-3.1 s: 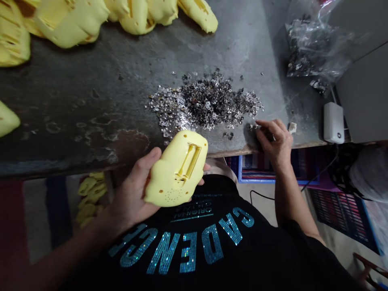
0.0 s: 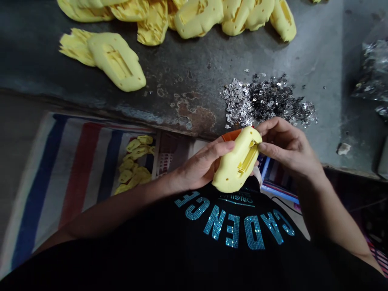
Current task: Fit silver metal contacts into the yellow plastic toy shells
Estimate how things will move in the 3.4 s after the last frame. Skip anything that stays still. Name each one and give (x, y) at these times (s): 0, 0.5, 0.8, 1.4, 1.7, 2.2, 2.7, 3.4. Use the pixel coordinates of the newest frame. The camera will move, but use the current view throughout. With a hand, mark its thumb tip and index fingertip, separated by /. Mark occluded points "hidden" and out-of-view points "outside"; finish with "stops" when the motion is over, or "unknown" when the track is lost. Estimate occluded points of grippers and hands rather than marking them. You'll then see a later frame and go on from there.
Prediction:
yellow plastic toy shell: (238, 160) (237, 162) (236, 172) (186, 132) (179, 126) (183, 127) (198, 138) (231, 152)
left hand: (239, 140)/(253, 130) (238, 155)/(245, 144) (238, 166)/(247, 157) (188, 164)/(183, 111) (166, 132)/(186, 115) (170, 135)/(189, 117) (183, 140)/(205, 125) (219, 142)/(243, 137)
right hand: (254, 148)/(256, 134) (249, 153)/(252, 141) (250, 161)/(254, 149) (221, 148)/(219, 147) (233, 130)/(230, 131) (232, 133)/(231, 137) (237, 144)/(237, 147) (243, 140)/(244, 143)

